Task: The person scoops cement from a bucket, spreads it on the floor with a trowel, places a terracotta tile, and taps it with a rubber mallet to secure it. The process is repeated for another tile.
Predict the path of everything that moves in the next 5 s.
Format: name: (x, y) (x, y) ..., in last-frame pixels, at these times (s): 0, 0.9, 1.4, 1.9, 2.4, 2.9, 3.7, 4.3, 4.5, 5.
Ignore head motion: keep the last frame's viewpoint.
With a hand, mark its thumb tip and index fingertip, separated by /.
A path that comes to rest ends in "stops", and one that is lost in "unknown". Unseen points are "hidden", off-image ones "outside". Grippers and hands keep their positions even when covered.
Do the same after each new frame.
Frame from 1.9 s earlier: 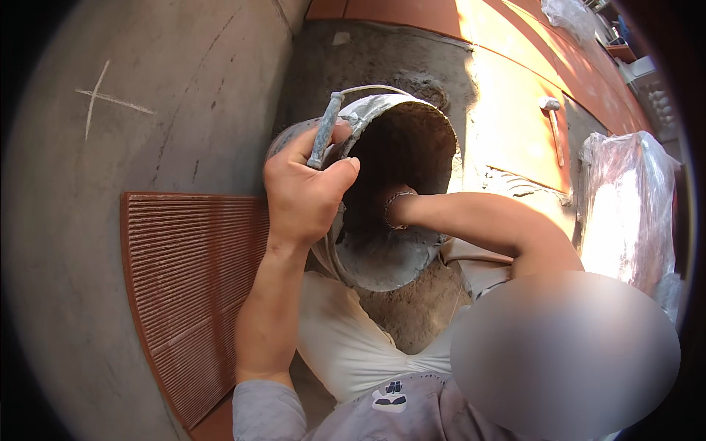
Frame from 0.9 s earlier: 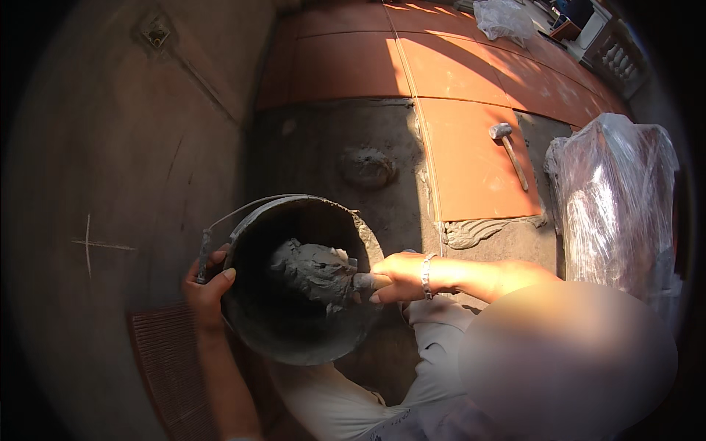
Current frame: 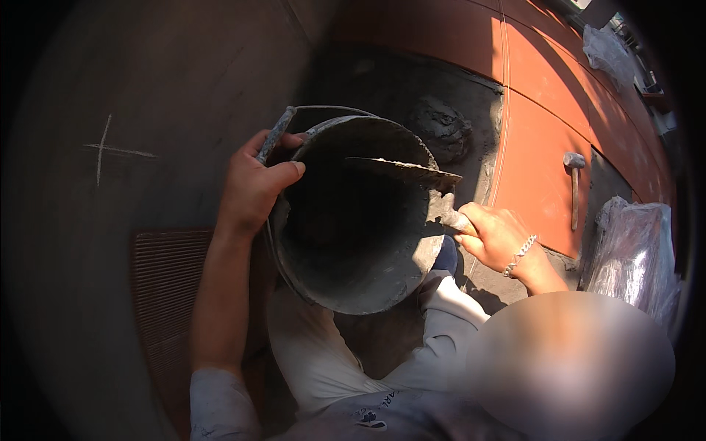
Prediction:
cement-stained bucket: (355, 216) (349, 234) (346, 226) (349, 220) (336, 232) (347, 238) (348, 243) (349, 243) (360, 239) (358, 215)
notched trowel: (425, 182) (374, 223) (354, 200) (304, 228) (359, 179) (373, 197) (391, 222) (368, 237) (360, 242) (340, 254)
left hand: (299, 164)/(300, 145) (319, 151)/(324, 133) (322, 145)/(327, 130) (319, 136)/(325, 128) (322, 161)/(323, 137) (332, 183)/(335, 161) (351, 189)/(351, 169) (348, 191)/(351, 171) (347, 190)/(350, 170) (305, 158)/(302, 138)
right hand: (463, 232)/(465, 215) (349, 214)/(350, 212) (399, 255)/(402, 249) (360, 296)/(357, 251) (384, 231)/(393, 230) (378, 273)/(374, 257) (423, 245)/(419, 228) (378, 254)/(378, 246) (352, 256)/(354, 248) (359, 263)/(377, 267)

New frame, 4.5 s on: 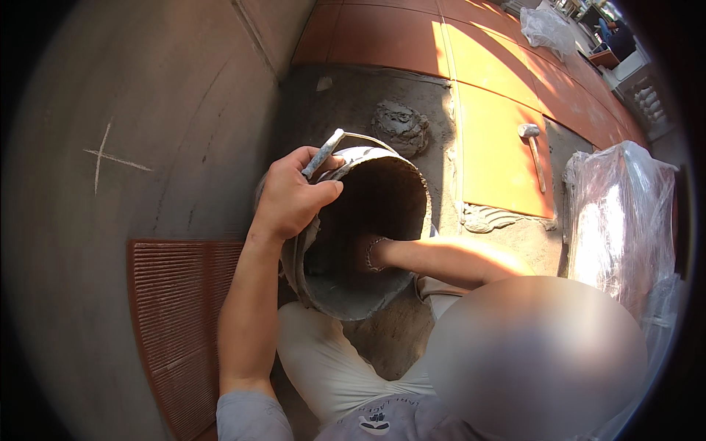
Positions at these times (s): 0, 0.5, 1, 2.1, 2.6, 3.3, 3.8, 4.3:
cement-stained bucket: (355, 227) (347, 208) (333, 198) (342, 147) (353, 107) (316, 113) (643, 306) (568, 354)
notched trowel: (349, 243) (332, 258) (409, 129) (413, 155) (510, 264) (507, 393) outside outside
left hand: (335, 183)/(333, 166) (291, 162)/(285, 146) (264, 150)/(261, 137) (276, 135)/(276, 130) (271, 134)/(267, 137) (271, 194)/(257, 213) (537, 372)/(512, 384) (554, 376)/(535, 378)
right hand: (342, 262)/(341, 256) (353, 262)/(369, 265) (453, 153)/(461, 172) (441, 198)/(446, 199) (524, 289)/(527, 285) (493, 418)/(492, 426) outside outside

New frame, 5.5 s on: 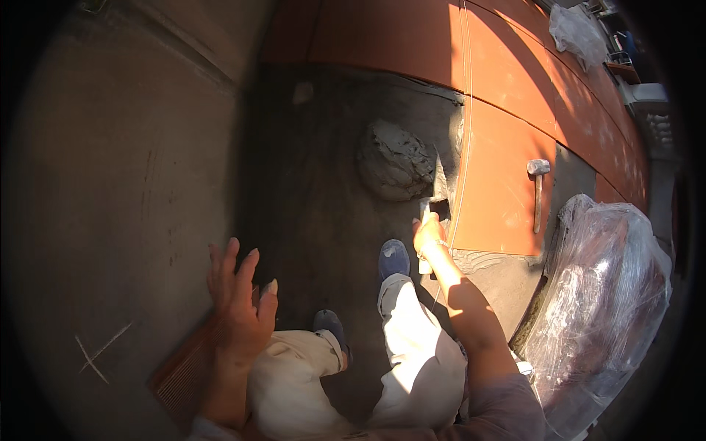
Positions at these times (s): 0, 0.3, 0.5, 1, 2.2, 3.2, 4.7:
notched trowel: (430, 201) (368, 180) (371, 180) (402, 151) (378, 147) (338, 115) (426, 132)
left hand: (270, 294)/(258, 262) (223, 243)/(209, 218) (191, 248)/(176, 225) (108, 274)/(88, 264) (104, 263)/(89, 259) (107, 265)/(93, 257) (107, 273)/(96, 268)
right hand: (413, 224)/(425, 223) (369, 207)/(381, 201) (380, 205)/(394, 196) (405, 167)/(420, 165) (382, 172)/(394, 166) (343, 133)/(356, 128) (416, 149)/(428, 150)

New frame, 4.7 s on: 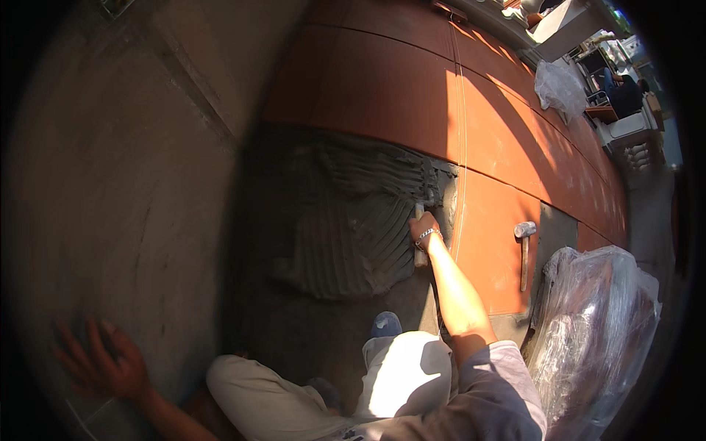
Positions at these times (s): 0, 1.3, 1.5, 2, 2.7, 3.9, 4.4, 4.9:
notched trowel: (420, 204) (354, 150) (347, 138) (388, 138) (450, 173) (402, 148) (460, 176) (448, 213)
right hand: (410, 221)/(421, 221) (357, 158)/(371, 155) (347, 136)/(364, 137) (392, 134)/(413, 140) (468, 179)/(476, 188) (414, 145)/(437, 148) (471, 176)/(488, 184) (450, 224)/(459, 233)

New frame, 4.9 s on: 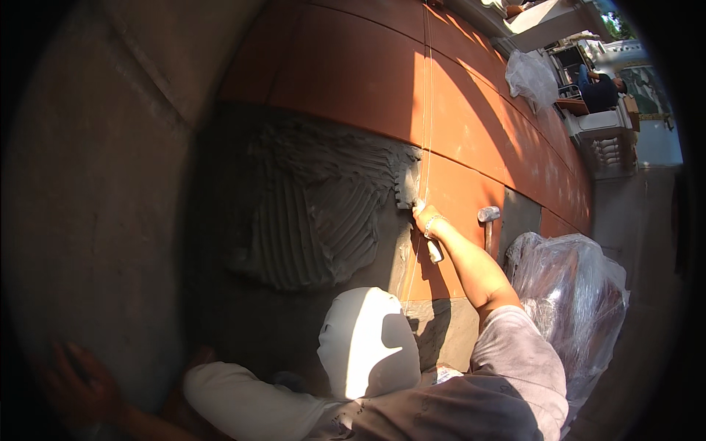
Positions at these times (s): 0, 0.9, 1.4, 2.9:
notched trowel: (410, 196) (384, 259) (394, 272) (381, 314)
right hand: (413, 208)/(421, 217) (383, 277)/(392, 280) (396, 293)/(399, 298) (376, 333)/(382, 333)

